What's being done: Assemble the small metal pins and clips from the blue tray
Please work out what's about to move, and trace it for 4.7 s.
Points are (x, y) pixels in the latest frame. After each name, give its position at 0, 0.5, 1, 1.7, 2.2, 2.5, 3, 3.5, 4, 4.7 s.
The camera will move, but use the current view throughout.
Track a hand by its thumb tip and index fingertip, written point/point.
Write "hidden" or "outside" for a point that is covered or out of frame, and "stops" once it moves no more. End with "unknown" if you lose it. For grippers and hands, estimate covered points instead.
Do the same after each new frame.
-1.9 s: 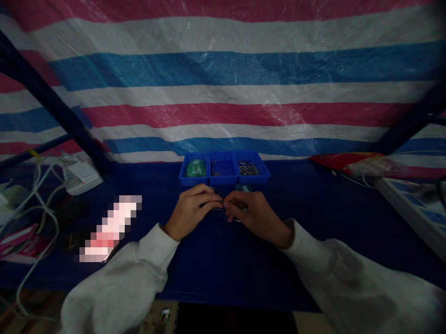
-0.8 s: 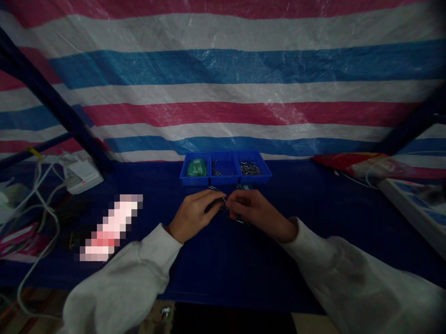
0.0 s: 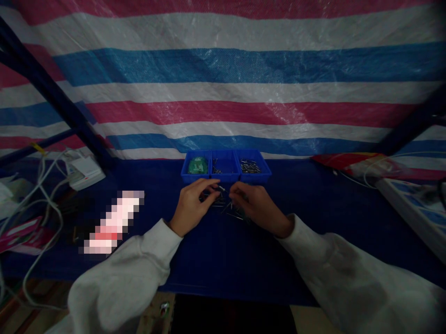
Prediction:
left hand: (219, 193)/(222, 184) (216, 200)/(228, 193) (221, 203)/(225, 202) (221, 202)/(225, 200) (221, 200)/(223, 199) (221, 196)/(224, 194) (221, 198)/(227, 192) (224, 196)/(227, 195) (226, 198)/(222, 197) (225, 198)/(222, 199)
right hand: (232, 193)/(231, 198) (245, 176)/(244, 176) (230, 205)/(229, 206) (227, 205)/(228, 207) (231, 198)/(231, 201) (231, 197)/(229, 199) (226, 202)/(227, 208) (230, 194)/(228, 199) (228, 198)/(227, 203) (227, 201)/(225, 203)

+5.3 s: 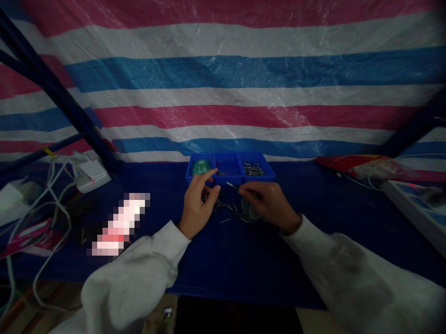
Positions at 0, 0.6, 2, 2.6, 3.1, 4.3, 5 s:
small metal pin: (225, 221) (225, 221) (232, 202) (229, 206) (229, 206) (231, 204) hidden
left hand: (220, 188)/(219, 175) (214, 189)/(219, 184) (229, 203)/(230, 202) (227, 206)/(230, 204) (223, 201)/(230, 194) (236, 206)/(232, 203) (209, 186)/(215, 179)
right hand: (241, 190)/(239, 195) (226, 223)/(225, 217) (235, 203)/(234, 203) (233, 206)/(234, 212) (234, 206)/(230, 198) (232, 208)/(232, 213) (237, 175)/(234, 168)

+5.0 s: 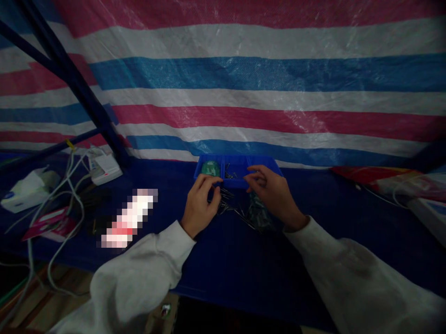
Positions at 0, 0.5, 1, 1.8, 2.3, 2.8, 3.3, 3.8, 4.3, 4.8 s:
left hand: (218, 188)/(224, 182) (224, 199)/(229, 196) (228, 203)/(235, 200) (234, 208)/(237, 194) (235, 207)/(236, 209) (236, 205)/(235, 208) (234, 202)/(233, 200) (234, 206)/(239, 204) (232, 202)/(241, 195) (235, 205)/(235, 204)
right hand: (247, 179)/(245, 171) (243, 210)/(241, 204) (245, 210)/(240, 207) (246, 208)/(244, 206) (241, 207)/(238, 211) (241, 206)/(236, 212) (237, 210)/(237, 216) (239, 205)/(242, 212) (240, 206)/(238, 207) (240, 205)/(238, 210)

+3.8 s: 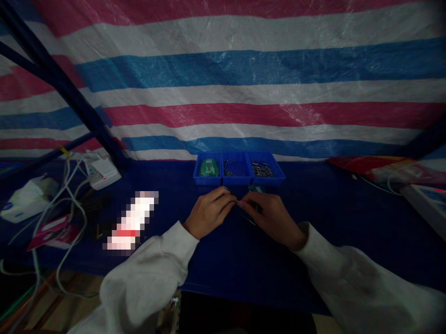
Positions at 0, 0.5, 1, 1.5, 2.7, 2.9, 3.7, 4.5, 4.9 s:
left hand: (234, 204)/(239, 202) (232, 201)/(241, 193) (235, 203)/(235, 202) (236, 203)/(236, 203) (225, 199)/(230, 196) (225, 200)/(230, 197) (234, 203)/(235, 206) (233, 203)/(242, 200) (236, 205)/(241, 203)
right hand: (239, 203)/(242, 210) (240, 203)/(238, 204) (240, 203)/(239, 208) (241, 204)/(237, 202) (240, 205)/(240, 205) (241, 202)/(240, 205) (243, 195)/(242, 197) (237, 208)/(242, 217) (241, 199)/(240, 201)

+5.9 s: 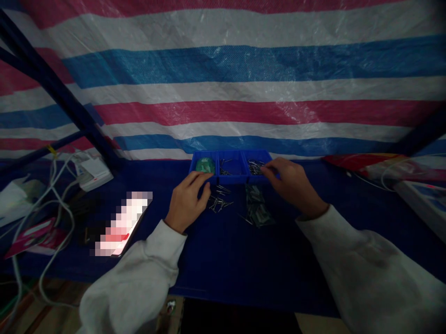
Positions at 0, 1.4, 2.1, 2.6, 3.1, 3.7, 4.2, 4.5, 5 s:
small metal pin: (247, 220) hidden (238, 192) (240, 189) (238, 193) (238, 199) (240, 196) (241, 197) (254, 179)
left hand: (210, 185)/(216, 174) (218, 199)/(222, 196) (233, 201)/(233, 195) (243, 193)/(243, 194) (237, 193)/(238, 190) (236, 200)/(242, 196) (240, 200)/(244, 198) (242, 198)/(240, 200) (231, 189)/(232, 183)
right hand: (261, 170)/(262, 173) (240, 199)/(239, 203) (242, 192)/(240, 195) (242, 188)/(243, 187) (243, 195)/(241, 196) (238, 200)/(240, 209) (243, 198)/(239, 200) (241, 199)/(239, 201) (256, 181)/(255, 183)

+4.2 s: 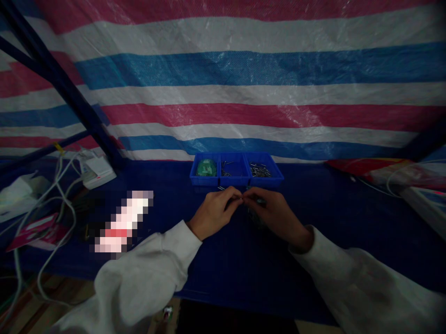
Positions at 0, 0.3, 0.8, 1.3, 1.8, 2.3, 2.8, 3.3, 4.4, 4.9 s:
small metal pin: (242, 197) (243, 198) (256, 180) hidden hidden hidden hidden hidden hidden hidden
left hand: (242, 201)/(246, 199) (244, 199)/(242, 201) (232, 190)/(233, 184) (221, 187)/(227, 183) (227, 206)/(232, 205) (229, 204)/(233, 205) (237, 195)/(245, 194) (238, 200)/(245, 199) (244, 201)/(249, 201) (239, 200)/(249, 195)
right hand: (244, 199)/(241, 201) (243, 200)/(240, 203) (258, 182)/(258, 185) (255, 195)/(250, 194) (247, 210)/(242, 210) (246, 210)/(242, 211) (242, 206)/(238, 206) (244, 204)/(242, 208) (244, 203)/(239, 199) (244, 202)/(245, 207)

